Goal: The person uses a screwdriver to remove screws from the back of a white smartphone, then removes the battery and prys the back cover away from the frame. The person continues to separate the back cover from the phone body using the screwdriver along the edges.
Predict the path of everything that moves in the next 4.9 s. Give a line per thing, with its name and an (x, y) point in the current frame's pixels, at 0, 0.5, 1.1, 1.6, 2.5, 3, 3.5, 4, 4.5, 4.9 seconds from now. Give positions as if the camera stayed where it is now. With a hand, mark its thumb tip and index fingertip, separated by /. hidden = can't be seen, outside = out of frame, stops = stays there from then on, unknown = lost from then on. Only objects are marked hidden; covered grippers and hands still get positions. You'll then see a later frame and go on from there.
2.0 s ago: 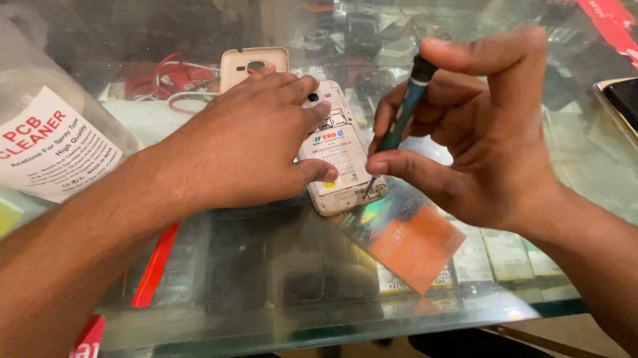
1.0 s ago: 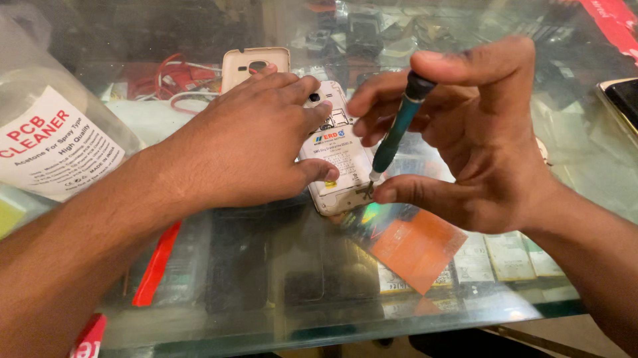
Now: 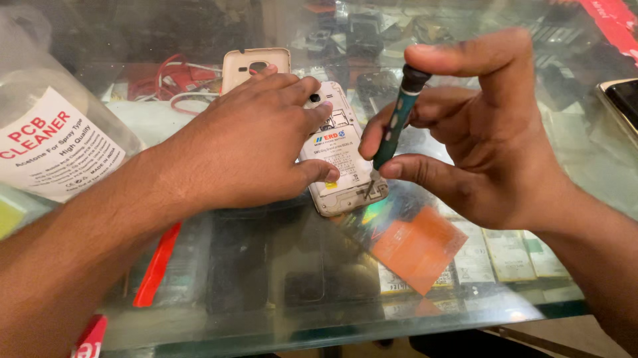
teal precision screwdriver with black cap: (396, 124) (399, 127) (396, 120) (416, 101) (381, 183) (383, 170) (573, 118) (556, 123) (530, 125) (533, 123)
left hand: (325, 178)/(319, 112) (323, 179)/(317, 116) (328, 179)/(322, 110) (326, 177)/(320, 108) (329, 176)/(321, 107) (327, 175)/(319, 108) (317, 174)/(315, 111) (270, 173)/(274, 103) (251, 175)/(261, 104) (254, 176)/(264, 102)
right hand: (389, 177)/(418, 57) (400, 171)/(414, 65) (379, 178)/(406, 54) (408, 146)/(448, 24) (371, 205)/(398, 195) (392, 193)/(378, 164) (534, 123)/(551, 134) (524, 142)/(522, 139) (499, 144)/(502, 141) (500, 139)/(503, 139)

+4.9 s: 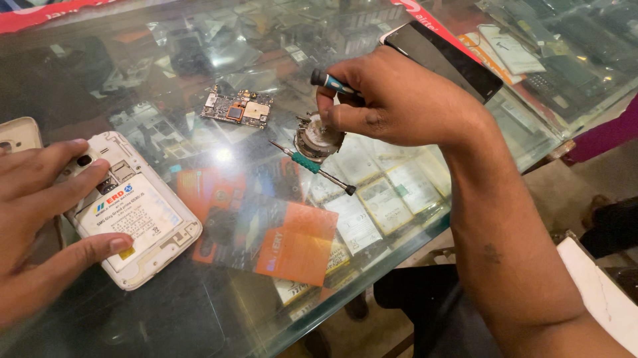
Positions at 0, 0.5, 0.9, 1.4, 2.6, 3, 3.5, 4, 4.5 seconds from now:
teal precision screwdriver with black cap: (348, 91) hidden hidden hidden hidden (149, 122) (185, 152) (185, 154) (164, 172)
left hand: (120, 246)/(94, 164) (135, 235)/(104, 159) (149, 223)/(122, 155) (150, 221)/(125, 156) (167, 217)/(139, 149) (191, 214)/(156, 156) (192, 214)/(154, 151) (190, 214)/(154, 149) (188, 217)/(153, 155)
right hand: (329, 114)/(333, 113) outside/(505, 5) (461, 86)/(446, 93) (448, 96)/(439, 97) (380, 59)/(361, 39) (151, 123)/outside (203, 147)/(179, 72) (193, 149)/(184, 73) (189, 187)/(124, 92)

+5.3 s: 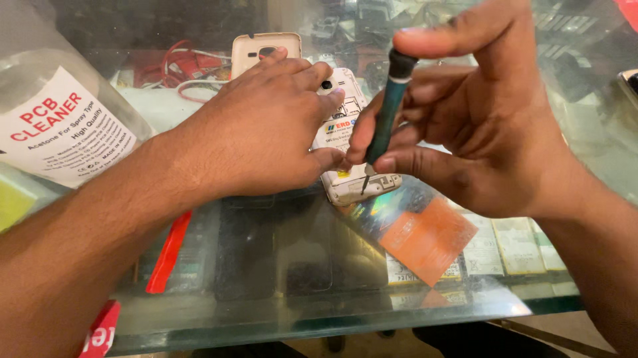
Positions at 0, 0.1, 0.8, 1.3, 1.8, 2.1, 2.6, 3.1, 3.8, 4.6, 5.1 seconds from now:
teal precision screwdriver with black cap: (387, 114) (385, 119) (391, 113) (386, 117) (382, 106) (375, 112) (379, 102) (383, 111) (411, 83) (387, 188) (390, 191)
right hand: (392, 162)/(419, 41) (388, 162)/(404, 44) (390, 162)/(424, 38) (379, 178)/(405, 46) (368, 173)/(400, 27) (380, 169)/(404, 42) (373, 160)/(405, 31) (381, 164)/(412, 27) (406, 129)/(432, 6) (377, 208)/(370, 191) (386, 208)/(373, 191)

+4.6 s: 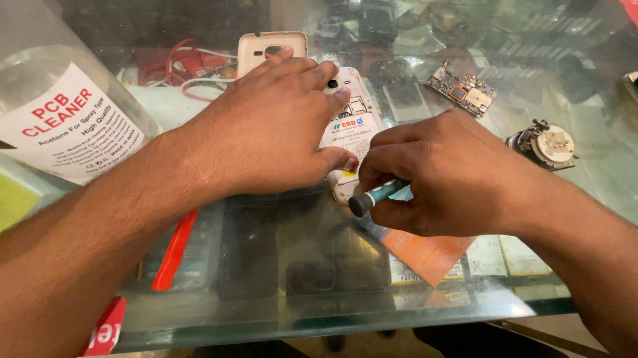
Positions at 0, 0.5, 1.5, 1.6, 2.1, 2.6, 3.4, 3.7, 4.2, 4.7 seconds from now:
teal precision screwdriver with black cap: (391, 188) (394, 190) (373, 193) (372, 193) (444, 110) (443, 104) (432, 113) (425, 116) (393, 117) (396, 107)
right hand: (381, 208)/(374, 191) (390, 208)/(377, 191) (380, 210)/(365, 177) (380, 213)/(363, 176) (425, 113)/(416, 118) (421, 112)/(419, 114) (404, 130)/(412, 128) (402, 138)/(407, 61) (384, 161)/(413, 32) (386, 157)/(404, 42)

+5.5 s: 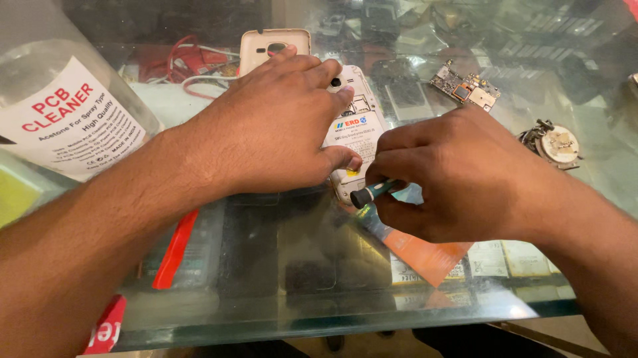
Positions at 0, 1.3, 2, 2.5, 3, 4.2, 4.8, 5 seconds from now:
teal precision screwdriver with black cap: (391, 186) (382, 203) (405, 150) outside (568, 145) outside (391, 86) (390, 105)
left hand: (345, 165)/(338, 99) (344, 163)/(339, 96) (347, 164)/(338, 98) (312, 161)/(319, 100) (281, 161)/(287, 93) (309, 159)/(313, 90) (359, 167)/(348, 95) (347, 157)/(344, 98)
right hand: (391, 204)/(378, 186) (382, 214)/(372, 197) (409, 172)/(401, 139) (608, 139)/(614, 138) (528, 142)/(532, 142) outside (382, 118)/outside (382, 144)/(440, 33)

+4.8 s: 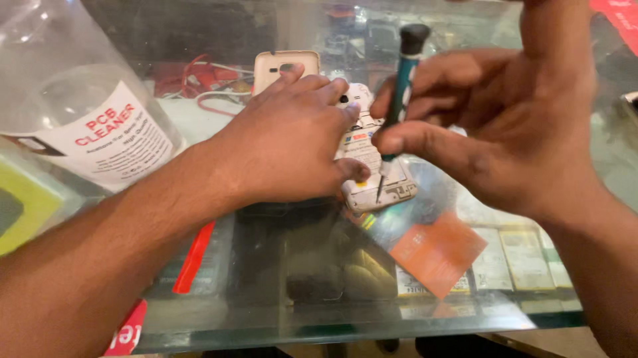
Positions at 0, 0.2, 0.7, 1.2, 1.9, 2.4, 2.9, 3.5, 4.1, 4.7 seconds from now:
teal precision screwdriver with black cap: (398, 104) (396, 121) (394, 128) (383, 133) (378, 144) (382, 151) (393, 155) (385, 139) (387, 142) (397, 143)
left hand: (365, 180)/(354, 111) (353, 170)/(350, 114) (355, 167)/(351, 111) (344, 171)/(349, 111) (345, 172)/(356, 107) (344, 168)/(346, 117) (349, 174)/(345, 116) (353, 169)/(352, 105) (348, 175)/(354, 109) (353, 172)/(350, 109)
right hand: (389, 134)/outside (388, 158)/(443, 57) (384, 156)/(444, 65) (360, 172)/(426, 67) (361, 202)/(415, 88) (366, 200)/(421, 91) (384, 192)/(440, 96) (371, 179)/(429, 77) (389, 183)/(428, 87) (376, 189)/(434, 80)

